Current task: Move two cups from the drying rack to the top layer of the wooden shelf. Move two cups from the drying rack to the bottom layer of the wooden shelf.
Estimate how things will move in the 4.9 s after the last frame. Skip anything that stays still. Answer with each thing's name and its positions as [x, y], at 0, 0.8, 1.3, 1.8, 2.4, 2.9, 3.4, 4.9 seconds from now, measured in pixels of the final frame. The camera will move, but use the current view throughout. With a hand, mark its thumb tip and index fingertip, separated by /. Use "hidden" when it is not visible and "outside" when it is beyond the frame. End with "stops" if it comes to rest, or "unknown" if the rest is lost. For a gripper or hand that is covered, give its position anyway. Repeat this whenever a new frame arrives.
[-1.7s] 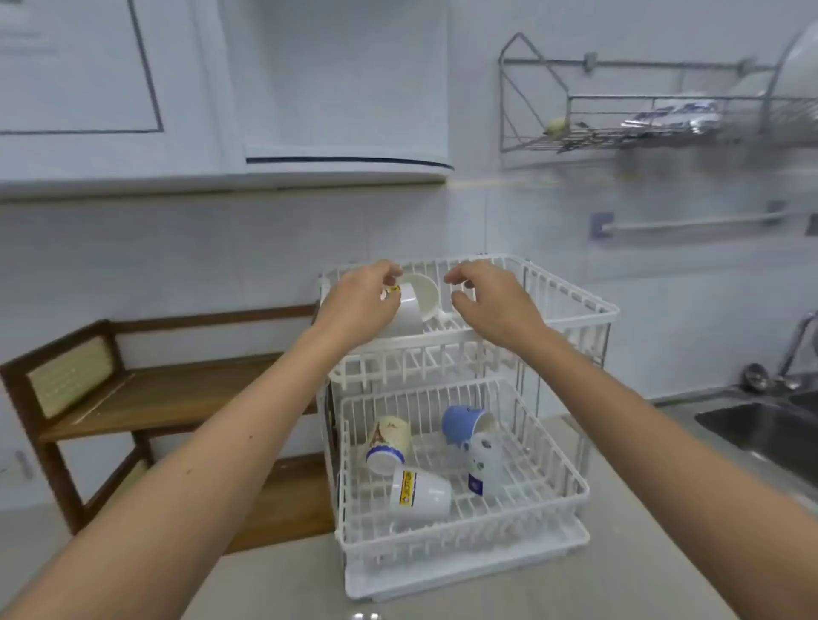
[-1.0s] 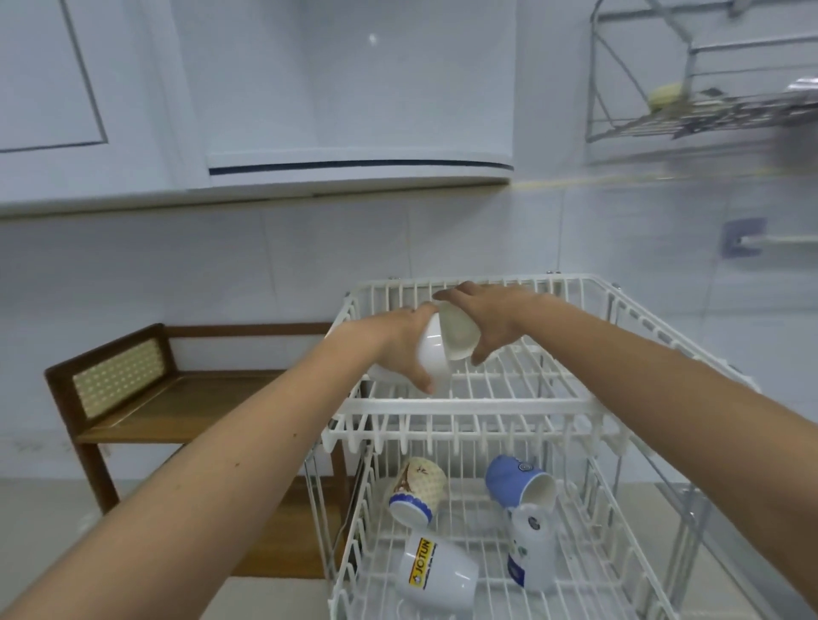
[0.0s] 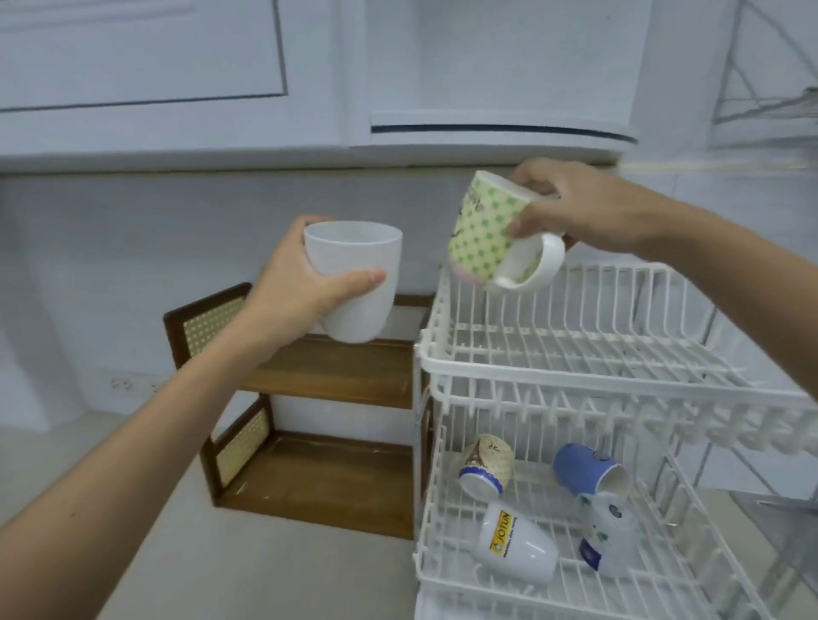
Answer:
large white Jotun mug: [354, 279] [260, 326] [269, 335] [267, 335] [264, 334] stops
green checked anchor mug: [493, 234] [321, 335] [311, 341] [323, 341] [313, 339] stops
small white Jotun mug: [516, 546] [516, 546] [516, 546] [516, 546] [516, 546] [516, 546] [516, 546] [525, 524]
left hand: [370, 274]/[333, 228] [274, 319]/[249, 295] [272, 330]/[263, 305] [272, 322]/[252, 298] [269, 321]/[247, 289] [294, 397]/[300, 367] [486, 566]/[488, 519] [554, 522]/[525, 452]
right hand: [489, 228]/[484, 204] [294, 344]/[322, 310] [296, 343]/[310, 309] [301, 342]/[327, 307] [295, 340]/[323, 300] [343, 458]/[356, 407] [566, 565]/[574, 519] [587, 574]/[608, 507]

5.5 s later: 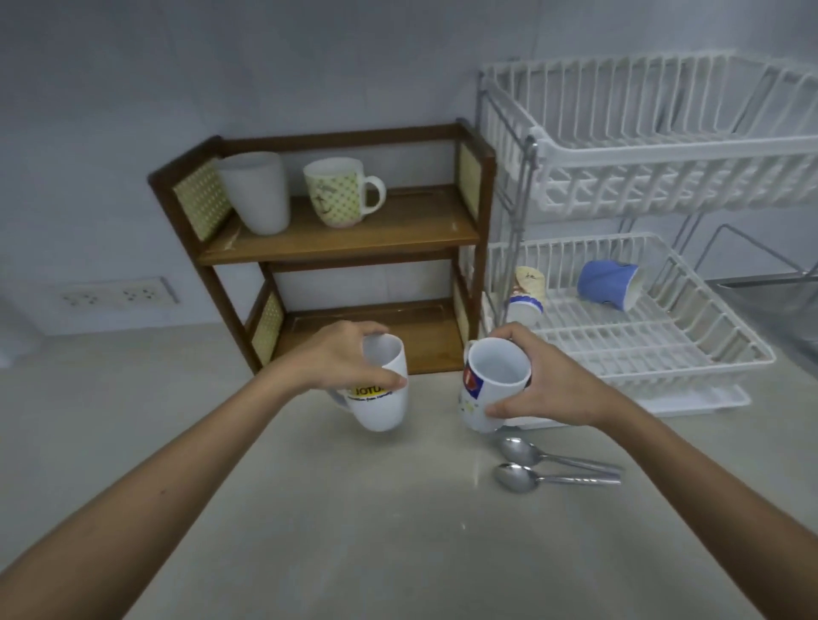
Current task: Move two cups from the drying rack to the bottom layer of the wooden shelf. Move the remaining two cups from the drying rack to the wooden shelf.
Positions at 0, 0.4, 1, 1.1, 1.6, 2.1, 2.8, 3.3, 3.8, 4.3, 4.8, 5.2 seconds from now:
small white Jotun mug: [377, 382] [318, 339] [314, 335] [317, 334] [319, 332] [310, 329] stops
slim white mug with blue and red logo: [492, 385] [382, 342] [366, 332] stops
cream Eiffel Tower mug: [525, 293] [525, 293] [525, 293] [525, 293] [525, 293] [525, 293] [525, 293] [540, 286] [564, 293] [607, 382] [366, 340] [351, 328]
blue cartoon face mug: [610, 284] [610, 284] [610, 284] [610, 284] [610, 284] [610, 284] [610, 284] [609, 284] [622, 291] [671, 332] [476, 293] [409, 194]
left hand: [406, 381]/[393, 329] [340, 338]/[318, 300] [330, 334]/[312, 302] [333, 335]/[316, 302] [334, 333]/[317, 297] [356, 353]/[352, 317] [591, 346]/[583, 299] [556, 300]/[515, 265] [584, 301]/[537, 268] [616, 434]/[576, 350] [401, 365]/[347, 311] [383, 341]/[339, 293]
right hand: [486, 415]/[484, 350] [369, 362]/[383, 317] [355, 344]/[378, 310] [358, 341]/[382, 307] [360, 341]/[377, 311] [385, 373]/[398, 329] [628, 337]/[641, 296] [614, 313]/[627, 266] [622, 310]/[641, 270] [679, 343]/[668, 285] [465, 319]/[470, 218] [387, 211]/[394, 146]

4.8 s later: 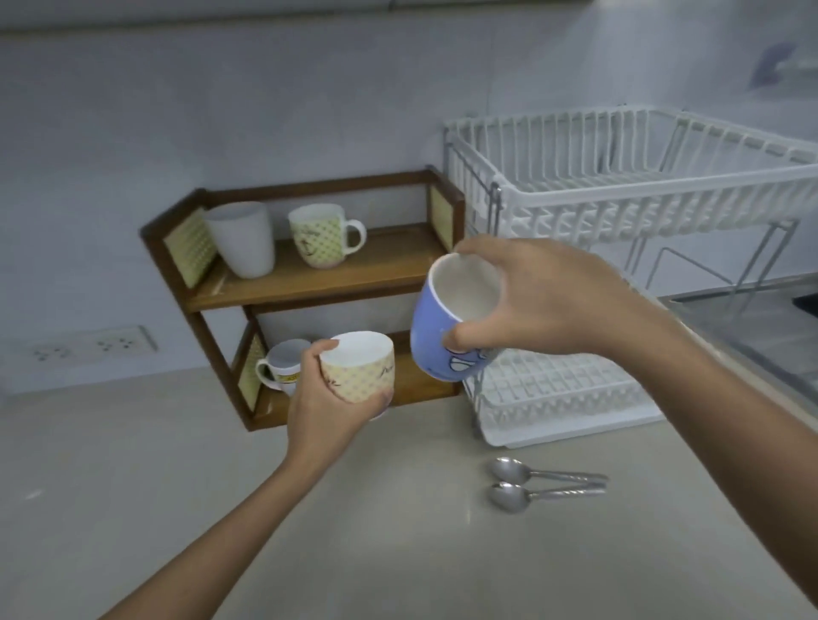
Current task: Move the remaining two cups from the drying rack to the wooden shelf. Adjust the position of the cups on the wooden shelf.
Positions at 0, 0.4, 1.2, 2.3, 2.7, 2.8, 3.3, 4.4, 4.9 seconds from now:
cream Eiffel Tower mug: [358, 371] [341, 361] [366, 341] [408, 343] [407, 342] [399, 345] stops
blue cartoon face mug: [456, 320] [383, 233] [398, 230] [388, 227] stops
left hand: [391, 393]/[337, 345] [370, 372]/[325, 330] [393, 358]/[359, 318] [428, 359]/[396, 329] [424, 365]/[395, 327] [418, 367]/[393, 327] [319, 289]/[333, 281] [271, 216]/[257, 201] [272, 216]/[253, 203]
right hand: [450, 343]/[447, 255] [370, 252]/[372, 194] [408, 228]/[372, 196] [402, 461]/[422, 420] [401, 461]/[421, 420] [402, 460]/[422, 419] [367, 319]/[370, 304] [304, 234]/[305, 194] [309, 235]/[302, 198]

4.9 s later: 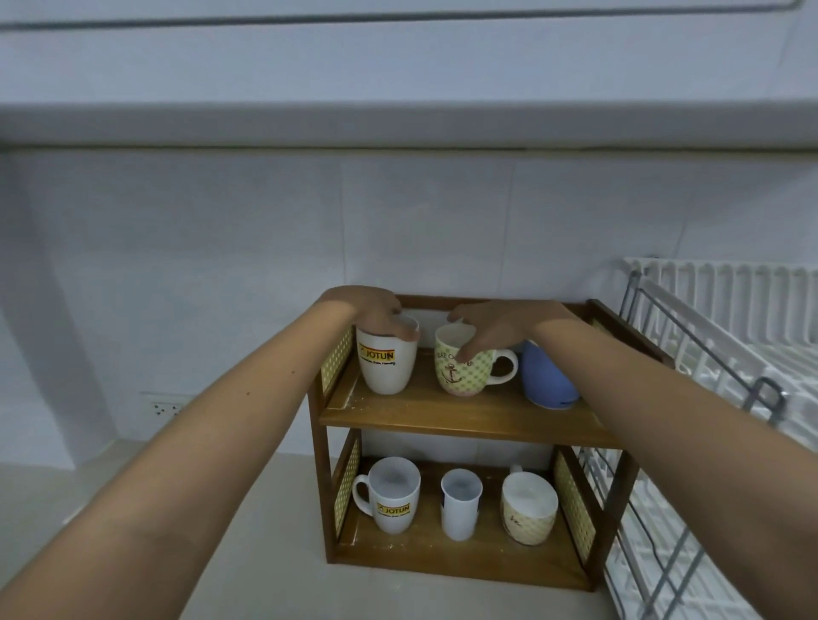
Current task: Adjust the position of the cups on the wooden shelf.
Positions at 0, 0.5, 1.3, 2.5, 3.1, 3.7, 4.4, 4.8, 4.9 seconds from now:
blue cartoon face mug: [550, 376] [550, 376] [550, 376] [565, 372] [563, 371] [565, 369] [568, 362] stops
left hand: [422, 333]/[398, 311] [423, 334]/[393, 312] [418, 331]/[392, 308] [505, 361]/[472, 333] [498, 362]/[469, 333] [496, 362]/[471, 330] [410, 494]/[420, 458] [401, 513]/[400, 448] [400, 509]/[400, 446]
right hand: [455, 360]/[448, 313] [453, 362]/[447, 312] [499, 365]/[468, 318] [529, 356]/[535, 329] [587, 373]/[526, 338] [546, 367]/[541, 321] [464, 496]/[475, 486] [438, 495]/[457, 485] [443, 499]/[450, 482]

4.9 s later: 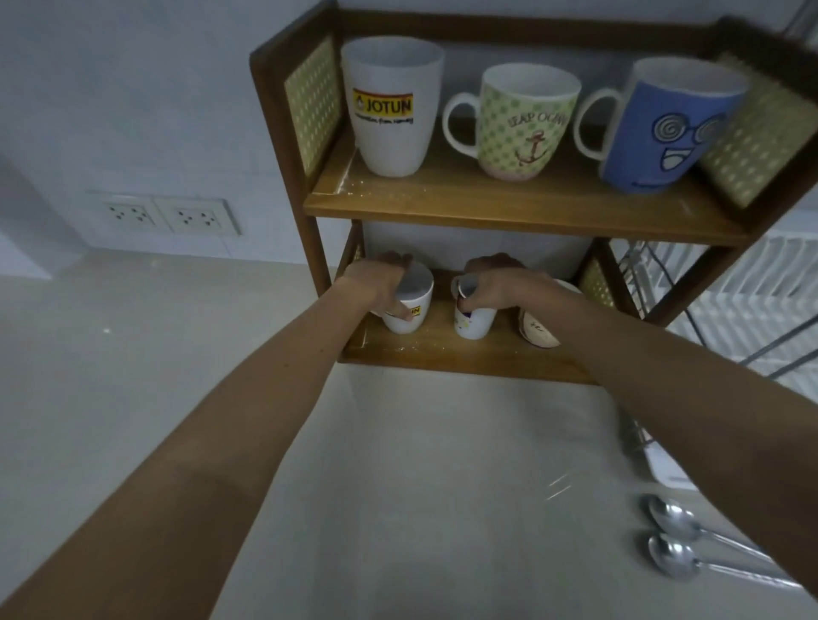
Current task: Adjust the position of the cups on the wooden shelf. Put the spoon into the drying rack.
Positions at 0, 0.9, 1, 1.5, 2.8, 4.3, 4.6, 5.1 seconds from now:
small white Jotun mug: [408, 299] [401, 284] [401, 284] [401, 284] [405, 294] stops
cream Eiffel Tower mug: [544, 317] [549, 313] [552, 313] [554, 310] [558, 317] [563, 312] stops
metal spoon: [709, 533] [709, 533] [709, 533] [709, 533] [709, 533] [709, 533] [718, 538] [746, 595]
metal spoon: [716, 568] [716, 568] [716, 568] [716, 568] [716, 568] [716, 568] [703, 562] [656, 592]
left hand: [412, 316]/[409, 252] [492, 306]/[495, 269] [490, 306]/[493, 270] [486, 305]/[489, 268] [415, 306]/[407, 258] [722, 619]/[725, 584] [754, 617]/[731, 556] outside/[649, 613]
right hand: [460, 306]/[468, 290] [531, 324]/[560, 282] [547, 332]/[556, 281] [584, 325]/[542, 276] [505, 315]/[503, 251] [747, 565]/[724, 536] [755, 560]/[735, 537] [755, 612]/[762, 608]

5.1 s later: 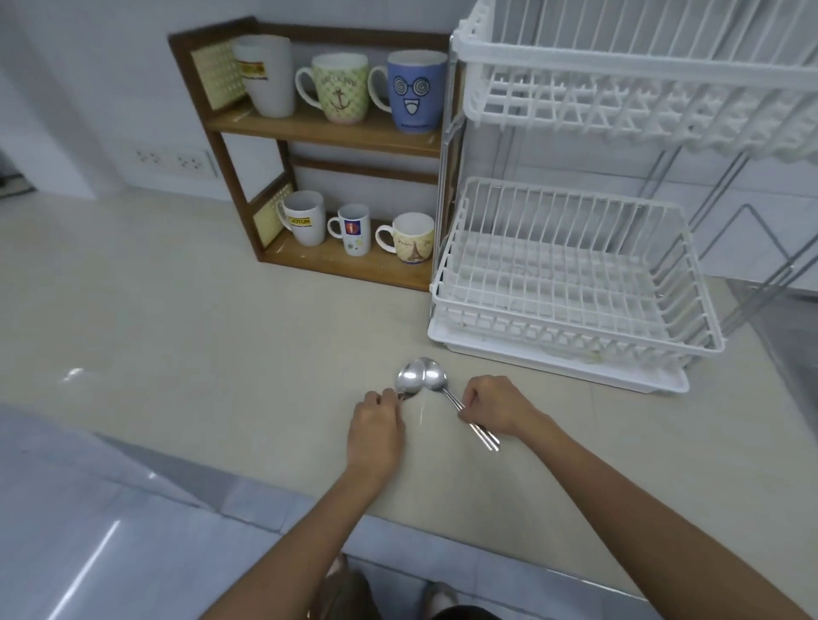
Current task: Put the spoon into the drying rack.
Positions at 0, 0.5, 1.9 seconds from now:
metal spoon: [456, 401] [476, 367] [533, 280]
metal spoon: [401, 395] [433, 363] [506, 280]
left hand: [391, 410]/[390, 405] [439, 361]/[442, 359] [507, 284]/[506, 281]
right hand: [464, 416]/[466, 412] [478, 382]/[481, 379] [529, 287]/[536, 285]

